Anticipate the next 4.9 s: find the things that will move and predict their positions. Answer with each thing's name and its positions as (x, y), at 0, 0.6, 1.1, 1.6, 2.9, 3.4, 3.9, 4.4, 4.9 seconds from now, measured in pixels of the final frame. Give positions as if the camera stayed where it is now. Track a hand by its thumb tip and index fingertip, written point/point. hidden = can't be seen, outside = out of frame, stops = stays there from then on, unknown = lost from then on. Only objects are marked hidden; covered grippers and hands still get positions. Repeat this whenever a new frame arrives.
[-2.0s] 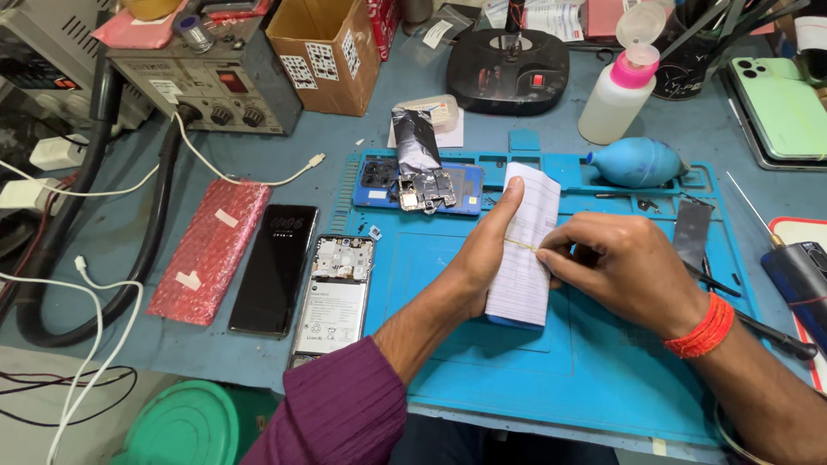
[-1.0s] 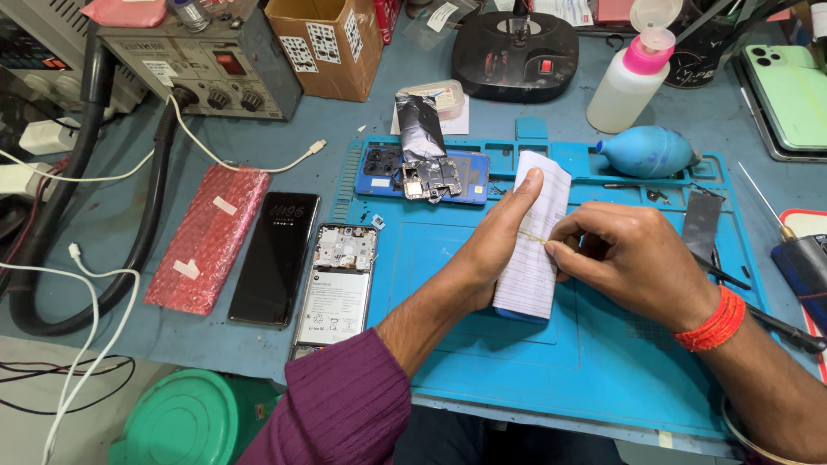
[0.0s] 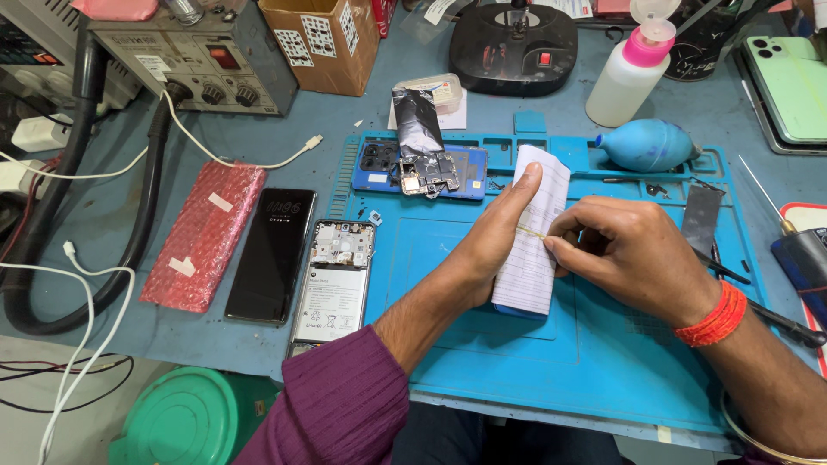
folded white printed paper: (532, 231) (528, 226) (542, 250) (538, 276) (518, 244) (513, 241) (514, 222) (508, 205) (450, 167)
yellow rubber band: (531, 232) (541, 230) (584, 206) (624, 171) hidden hidden hidden hidden hidden
blue smartphone: (530, 242) (525, 234) (539, 251) (536, 276) (516, 246) (513, 243) (517, 235) (523, 289) (525, 268)
blue phone back cover: hidden hidden hidden hidden hidden hidden (531, 309) (530, 320) (531, 275)
black precision screwdriver: (775, 319) (775, 319) (775, 319) (775, 319) (694, 270) (771, 345) (802, 346) stops
black tweezers: (720, 267) (720, 267) (720, 267) (720, 267) (660, 245) (752, 278) (781, 267) stops
left hand: (532, 167)/(569, 199) (515, 161)/(568, 190) (567, 198)/(599, 211) (563, 290)/(596, 248) (538, 227)/(556, 203) (535, 220)/(556, 199) (504, 177)/(525, 153) (524, 214)/(475, 85) (422, 148)/(387, 47)
right hand: (550, 247)/(555, 238) (567, 242)/(569, 241) (607, 199)/(616, 202) (666, 151)/(688, 155) (668, 281)/(695, 256) (727, 284)/(778, 237) (502, 332)/(557, 229) (575, 284)/(528, 261) (592, 312)/(565, 285)

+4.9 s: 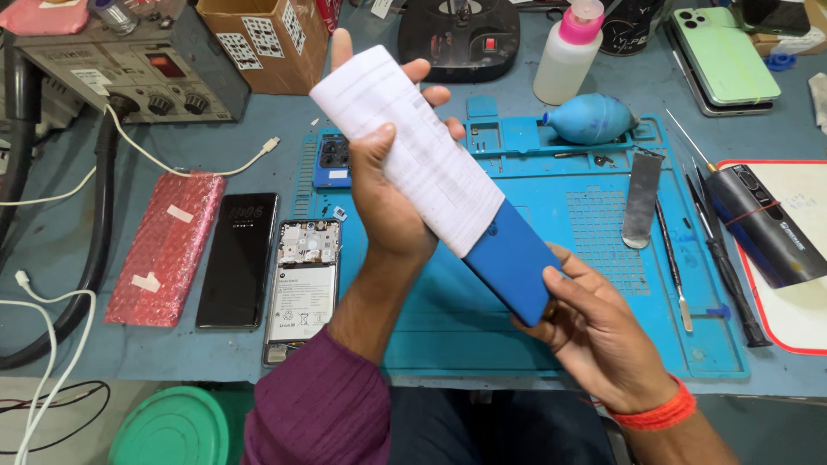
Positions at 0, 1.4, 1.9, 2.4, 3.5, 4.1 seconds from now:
folded white printed paper: (408, 150) (534, 223) (634, 251) outside (790, 257) (790, 257)
blue smartphone: (491, 239) (495, 238) (480, 236) (479, 252) (531, 268) (536, 269)
blue phone back cover: (498, 245) (495, 238) (480, 236) (479, 252) (536, 268) (545, 271)
left hand: (382, 135)/(339, 43) (469, 206)/(490, 201) (454, 205)/(504, 193) (426, 207)/(498, 192) (537, 260)/(496, 171) (541, 259)/(496, 171)
right hand: (553, 271)/(528, 251) (566, 291)/(572, 244) (670, 309)/(691, 256) (797, 268)/outside (552, 328)/(537, 237) (561, 326)/(548, 243)

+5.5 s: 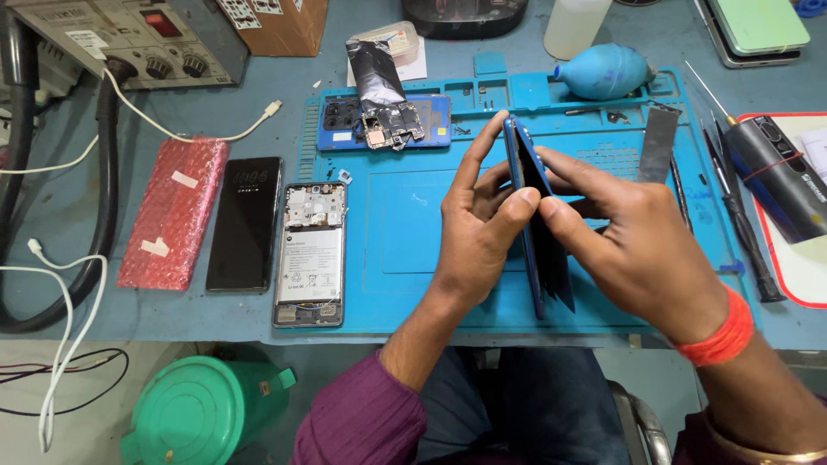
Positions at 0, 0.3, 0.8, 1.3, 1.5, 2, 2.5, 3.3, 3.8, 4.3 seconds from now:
blue smartphone: (527, 217) (528, 219) (526, 220) (515, 223) (508, 221) (515, 229) (523, 223) (504, 209) (495, 212) (496, 211)
blue phone back cover: (545, 226) (545, 217) (545, 217) (538, 219) (525, 217) (535, 232) (553, 212) (595, 192) (705, 199) hidden
left hand: (531, 195)/(500, 115) (532, 197)/(495, 115) (531, 201)/(493, 118) (520, 198)/(487, 122) (512, 197)/(478, 124) (522, 202)/(483, 124) (528, 201)/(492, 118) (462, 167)/(515, 152) (440, 158)/(507, 137) (424, 163)/(476, 128)
right hand: (547, 205)/(539, 145) (551, 197)/(530, 145) (555, 195)/(530, 149) (553, 195)/(531, 153) (533, 201)/(527, 156) (519, 181)/(523, 137) (558, 143)/(546, 157) (634, 120)/(617, 161) (740, 124)/(723, 133) (778, 165)/(806, 159)

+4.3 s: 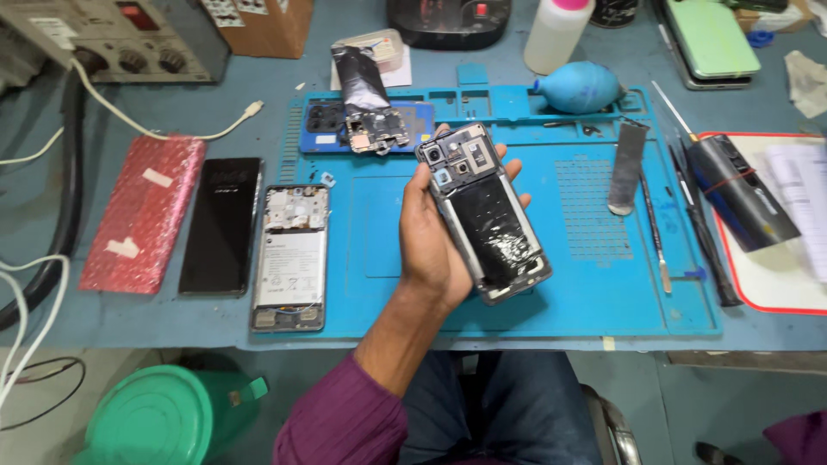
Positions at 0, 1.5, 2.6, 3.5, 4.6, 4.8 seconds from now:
blue smartphone: (485, 213) (529, 226) stops
black precision screwdriver: (703, 238) (634, 174) (528, 156) (562, 213) (532, 218) (523, 230)
left hand: (417, 163)/(467, 131) (453, 201)/(457, 162) (442, 181)/(445, 195) (391, 410)/(376, 404) (454, 354)/(459, 320) (474, 284)/(461, 214)
right hand: (741, 176)/(765, 172) (651, 208)/(644, 197) (545, 187)/(547, 180) (582, 215)/(578, 203) (538, 224)/(544, 207) (532, 222)/(568, 219)

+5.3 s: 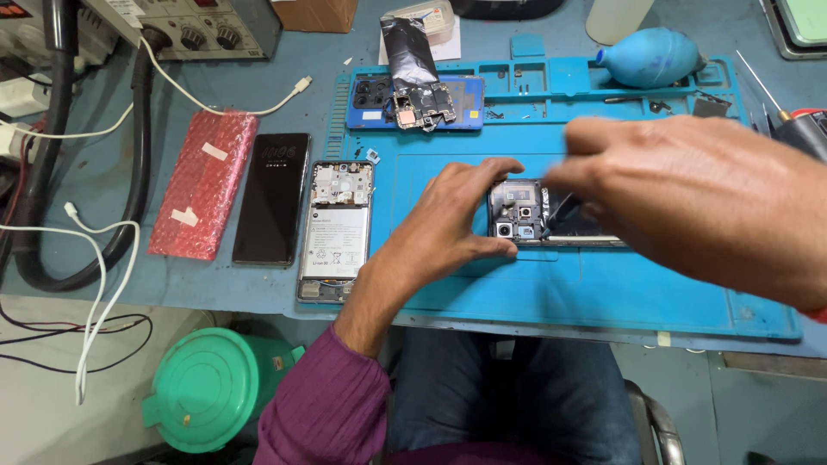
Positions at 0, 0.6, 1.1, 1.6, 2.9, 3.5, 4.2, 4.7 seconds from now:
black precision screwdriver: (566, 209) (566, 210) (567, 211) (568, 213) (578, 204) (554, 186) (547, 158) (537, 166)
left hand: (513, 260)/(519, 169) (511, 256)/(514, 179) (512, 257)/(517, 192) (512, 258)/(516, 191) (515, 260)/(517, 189) (516, 245)/(506, 217) (488, 208)/(476, 201) (479, 199)/(470, 192)
right hand: (582, 218)/(570, 198) (595, 218)/(578, 199) (591, 231)/(582, 202) (582, 235)/(583, 203) (599, 219)/(582, 200) (575, 200)/(559, 175) (569, 161)/(557, 145) (535, 177)/(560, 154)

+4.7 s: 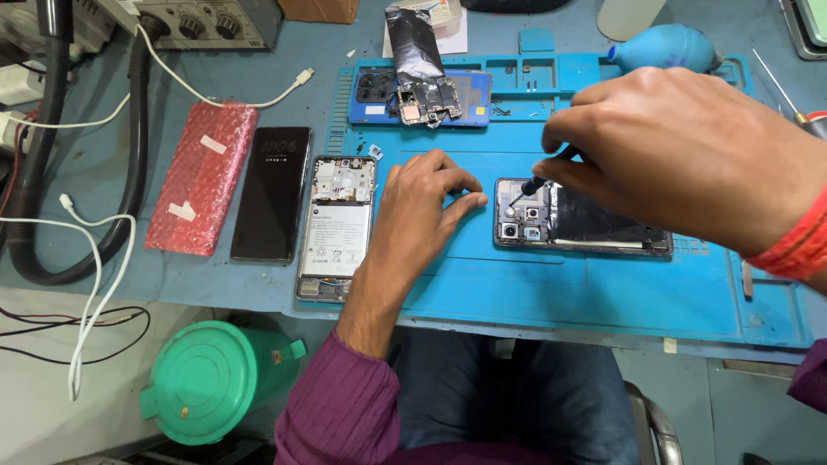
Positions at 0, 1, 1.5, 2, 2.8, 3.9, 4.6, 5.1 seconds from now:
black precision screwdriver: (548, 172) (546, 165) (533, 185) (528, 190) (547, 175) (535, 160) stops
left hand: (485, 203)/(476, 195) (496, 200)/(499, 169) (494, 212)/(507, 196) (494, 212)/(504, 192) (508, 215)/(506, 194) (479, 193)/(480, 187) (507, 187)/(514, 181) (501, 185)/(511, 184)
right hand: (546, 184)/(572, 159) (560, 180)/(549, 140) (549, 178)/(554, 155) (542, 196)/(532, 170) (580, 184)/(556, 165) (555, 149)/(579, 138) (555, 152)/(580, 147) (554, 158)/(558, 142)

